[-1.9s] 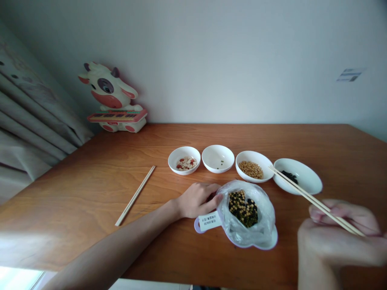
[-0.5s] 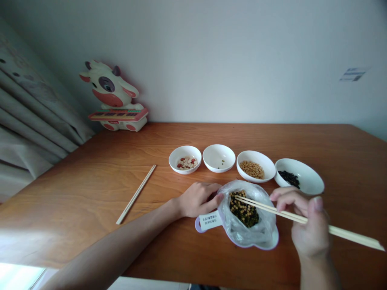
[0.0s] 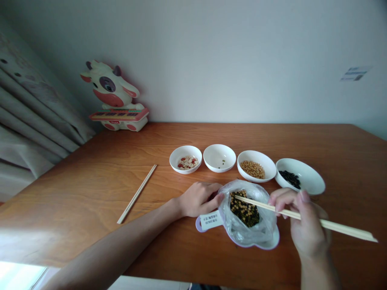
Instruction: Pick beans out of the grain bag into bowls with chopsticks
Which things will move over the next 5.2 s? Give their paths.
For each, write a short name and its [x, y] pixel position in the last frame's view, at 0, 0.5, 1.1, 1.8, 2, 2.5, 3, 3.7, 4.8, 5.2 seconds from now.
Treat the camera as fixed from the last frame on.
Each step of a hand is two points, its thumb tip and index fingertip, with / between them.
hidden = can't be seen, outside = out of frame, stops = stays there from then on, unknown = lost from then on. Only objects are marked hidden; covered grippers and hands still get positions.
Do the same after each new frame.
pair of wooden chopsticks: [299, 216] [303, 215] [301, 218] [294, 216] [293, 215] [293, 214] [294, 213] [295, 217] stops
right hand: [305, 196]/[281, 214] [318, 194]/[292, 221] [306, 195]/[292, 223] [302, 193]/[279, 219] [303, 192]/[282, 220] [308, 191]/[275, 216] [312, 194]/[280, 216] [307, 195]/[278, 222] [295, 197]/[274, 216] [299, 197]/[274, 218]

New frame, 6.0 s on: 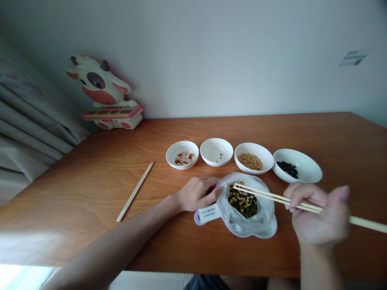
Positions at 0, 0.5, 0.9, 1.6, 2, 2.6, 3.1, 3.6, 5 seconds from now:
pair of wooden chopsticks: [307, 206] [314, 188] [311, 181] [308, 174] [321, 158] [312, 167] [298, 174] [292, 173] [315, 174]
small yellow soybean: [235, 186] [268, 157] hidden hidden hidden hidden hidden hidden hidden
left hand: [222, 190]/[216, 194] [222, 190]/[216, 194] [221, 190]/[218, 194] [222, 191]/[224, 193] [221, 190]/[224, 191] [221, 191]/[216, 196] [220, 193]/[214, 196] [217, 192]/[213, 195] [217, 192]/[216, 192]
right hand: [348, 191]/[294, 208] outside/[330, 201] outside/[328, 191] outside/[314, 177] [357, 136]/[304, 161] [334, 153]/[295, 170] [310, 161]/[283, 175] [303, 162]/[278, 174] [343, 150]/[307, 183]

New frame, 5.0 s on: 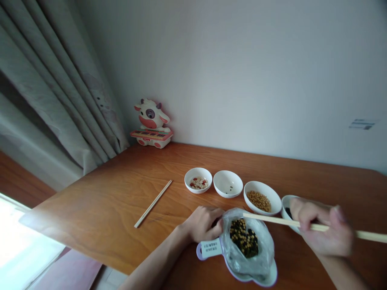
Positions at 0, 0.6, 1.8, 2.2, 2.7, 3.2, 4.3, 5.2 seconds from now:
pair of wooden chopsticks: [313, 226] [295, 235] [300, 226] [300, 237] [290, 232] [283, 223] [295, 225] [297, 232]
right hand: [336, 210]/[307, 234] [298, 220]/[285, 241] [304, 210]/[290, 231] [298, 222]/[288, 241] [270, 231]/[282, 240] [277, 217]/[272, 228] [291, 212]/[283, 230] [305, 221]/[289, 238]

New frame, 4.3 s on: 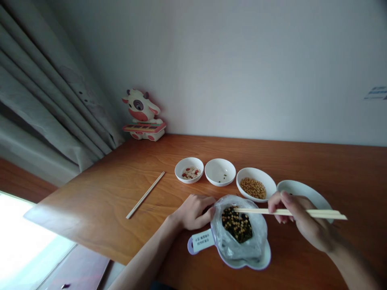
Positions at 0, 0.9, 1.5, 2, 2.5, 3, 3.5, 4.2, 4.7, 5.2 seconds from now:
pair of wooden chopsticks: [287, 212] [288, 219] [287, 225] [287, 231] [283, 224] [282, 221] [282, 220] [279, 230] [281, 232] [282, 238]
right hand: [283, 198]/[274, 216] [297, 208]/[280, 225] [291, 216]/[277, 228] [291, 227]/[279, 234] [288, 215]/[274, 227] [296, 208]/[275, 225] [291, 210]/[274, 225] [284, 228]/[271, 232] [287, 229]/[273, 233] [290, 243]/[274, 239]

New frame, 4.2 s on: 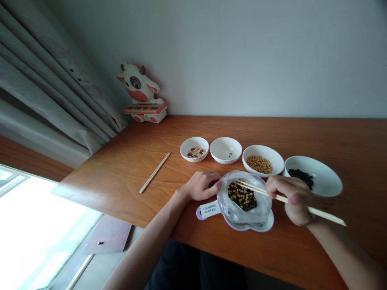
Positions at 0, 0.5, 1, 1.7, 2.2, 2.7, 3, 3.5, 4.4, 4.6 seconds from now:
pair of wooden chopsticks: [285, 200] [287, 202] [288, 206] [283, 190] [284, 192] [286, 192] [283, 195] [281, 193] [283, 194] [289, 192]
right hand: [291, 197]/[276, 202] [294, 198]/[278, 203] [297, 209]/[279, 207] [306, 175]/[274, 194] [302, 177]/[275, 196] [308, 176]/[277, 197] [302, 180]/[275, 198] [294, 178]/[272, 197] [300, 176]/[279, 199] [304, 175]/[282, 198]

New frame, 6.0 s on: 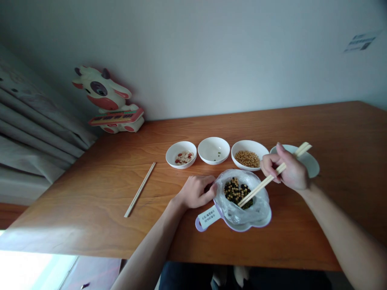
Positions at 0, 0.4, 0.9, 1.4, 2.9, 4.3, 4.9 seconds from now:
pair of wooden chopsticks: [275, 174] [269, 180] [278, 173] [294, 169] [283, 170] [287, 173] [284, 178]
right hand: [279, 145]/[275, 177] [268, 154]/[267, 186] [296, 153]/[274, 182] [322, 147]/[290, 177] [293, 151]/[276, 177] [311, 153]/[284, 178] [301, 164]/[281, 183]

